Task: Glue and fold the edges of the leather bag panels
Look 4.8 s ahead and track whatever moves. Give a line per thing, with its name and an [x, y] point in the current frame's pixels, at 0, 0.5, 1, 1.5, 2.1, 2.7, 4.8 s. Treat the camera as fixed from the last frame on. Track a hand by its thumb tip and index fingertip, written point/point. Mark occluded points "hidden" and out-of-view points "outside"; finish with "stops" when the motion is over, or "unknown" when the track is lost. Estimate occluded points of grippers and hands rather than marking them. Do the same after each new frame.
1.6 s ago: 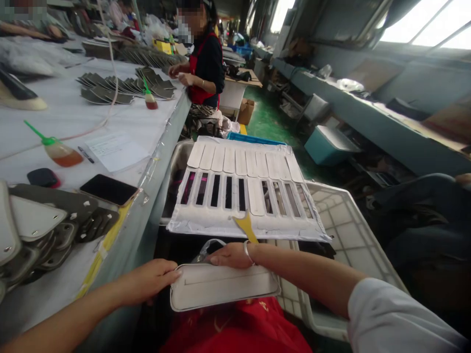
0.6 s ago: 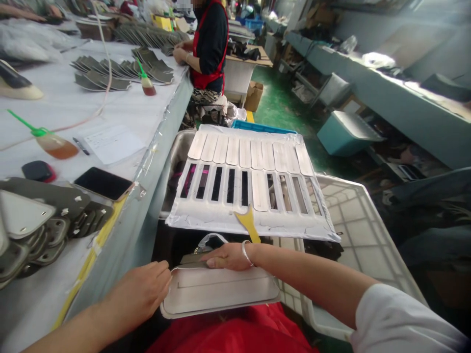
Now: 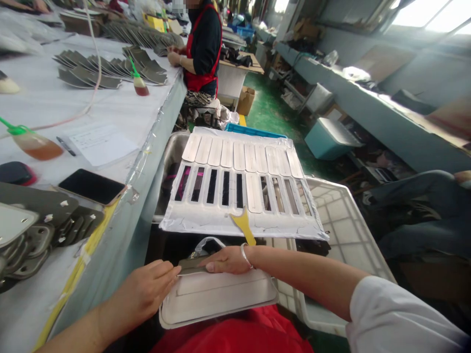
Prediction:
grey leather bag with white base panel: [219, 295] [217, 296] [221, 291] [222, 295] [230, 289] [230, 285] hidden
left hand: [172, 281]/[186, 273] [165, 284]/[189, 272] [172, 283]/[172, 271] [175, 295]/[162, 315] [184, 299]/[163, 314] [178, 286]/[163, 306] unknown
right hand: [207, 268]/[199, 265] [196, 268]/[191, 268] [187, 275]/[179, 271] [187, 285]/[184, 266] outside/[189, 311] [194, 343]/[191, 309] [266, 242]/[268, 239]

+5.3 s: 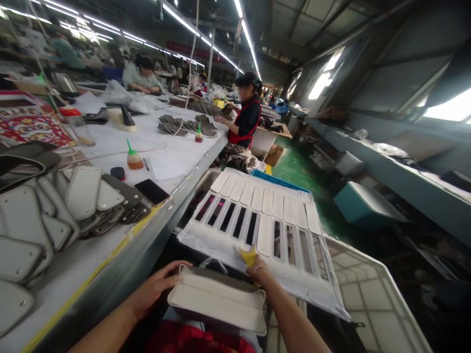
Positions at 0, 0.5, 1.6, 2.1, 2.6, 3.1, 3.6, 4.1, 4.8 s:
yellow Y-shaped plastic tool: [249, 258] [255, 256] [190, 251] [188, 252] [190, 252] [190, 253] [191, 253] [192, 252] [199, 257]
left hand: [183, 272]/[191, 262] [179, 276]/[190, 265] [177, 272]/[176, 252] [178, 270]/[175, 259] [178, 271]/[176, 259] [178, 270]/[178, 256] [179, 271]/[178, 258] [177, 276]/[178, 262] [183, 274]/[184, 273]
right hand: [249, 270]/[254, 259] [262, 255]/[261, 269] [166, 256]/[180, 258] [163, 262]/[177, 262] [165, 258]/[178, 260] [162, 259]/[178, 261] [163, 262]/[177, 261] [166, 260]/[179, 260] [170, 262]/[184, 265]

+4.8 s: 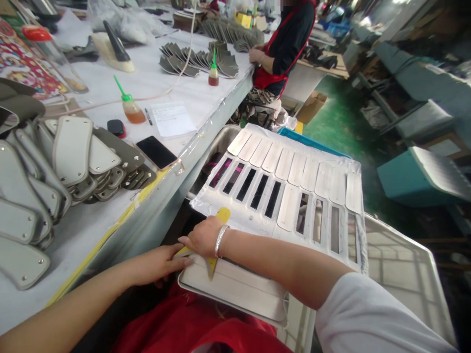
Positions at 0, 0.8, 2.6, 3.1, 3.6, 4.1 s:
grey leather bag with white base panel: [233, 289] [235, 287] [223, 303] [224, 299] [226, 290] [229, 305]
yellow Y-shaped plastic tool: [210, 240] [215, 245] outside [318, 324] [311, 251] [308, 254]
left hand: [191, 260]/[194, 253] [188, 250]/[197, 246] [167, 315]/[180, 248] [229, 328]/[238, 300] [230, 322]/[238, 316] [234, 327]/[239, 318]
right hand: [176, 244]/[194, 244] [183, 244]/[199, 247] outside [332, 323]/[331, 328] [316, 256]/[319, 251] outside/[281, 351]

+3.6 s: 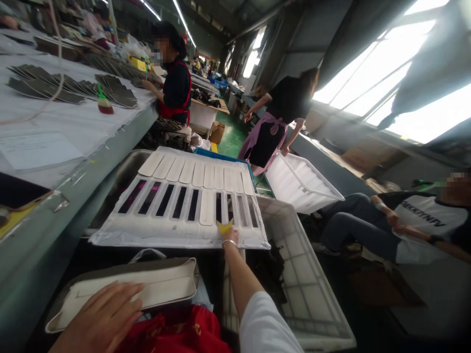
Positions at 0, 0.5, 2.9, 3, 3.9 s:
grey leather bag with white base panel: [127, 291] [125, 297] [123, 292] [122, 289] [113, 289]
left hand: [133, 317]/[145, 307] [135, 316]/[143, 306] [113, 302]/[113, 308] [114, 299]/[115, 305] [67, 308]/[68, 314]
right hand: [223, 230]/[225, 227] [176, 313]/[177, 301] [152, 291]/[141, 309] [145, 293]/[135, 310] [116, 293]/[103, 316]

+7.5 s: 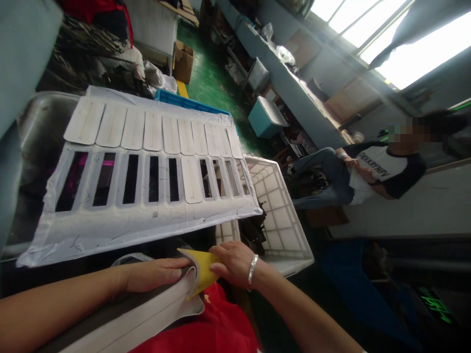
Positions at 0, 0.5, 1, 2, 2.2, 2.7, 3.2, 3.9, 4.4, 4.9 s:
grey leather bag with white base panel: [136, 319] [130, 326] [89, 343] [138, 303] [138, 308] [141, 308] [143, 318] [148, 341] [130, 351] outside
yellow Y-shaped plastic tool: [204, 269] [242, 279] [229, 272] [208, 260] [201, 259] [202, 261] [204, 268] [213, 284] [229, 282] [235, 318]
left hand: [188, 273]/[203, 264] [181, 316]/[195, 258] [194, 311]/[192, 257] [184, 260]/[183, 245] [179, 238]/[189, 242] [187, 256]/[188, 270] [190, 266]/[189, 280] [204, 285]/[206, 271] [197, 290]/[193, 270] [202, 310]/[193, 265]
right hand: [207, 270]/[211, 256] [247, 262]/[223, 268] unknown

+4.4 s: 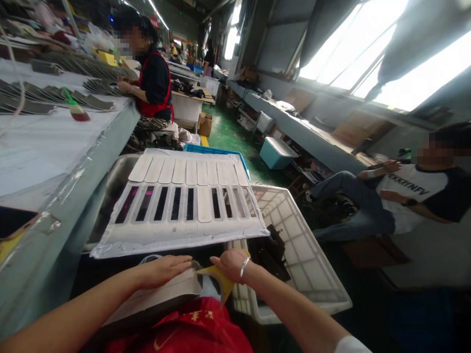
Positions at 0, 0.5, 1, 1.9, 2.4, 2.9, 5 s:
grey leather bag with white base panel: [147, 297] [139, 300] [136, 295] [127, 296] [127, 301] [128, 302] [124, 295]
yellow Y-shaped plastic tool: [223, 278] [225, 306] [215, 293] [201, 293] [221, 310] [208, 298] [180, 317]
left hand: [193, 264]/[194, 260] [196, 282]/[194, 257] [175, 298]/[195, 257] [169, 289]/[196, 259] [191, 288]/[190, 254] [179, 287]/[199, 259] [210, 260]/[214, 243]
right hand: [209, 259]/[223, 270] [221, 307]/[217, 307] [212, 295]/[213, 295] [200, 288]/[199, 299] [221, 302]/[217, 309] [208, 293]/[208, 308] [188, 278]/[177, 302]

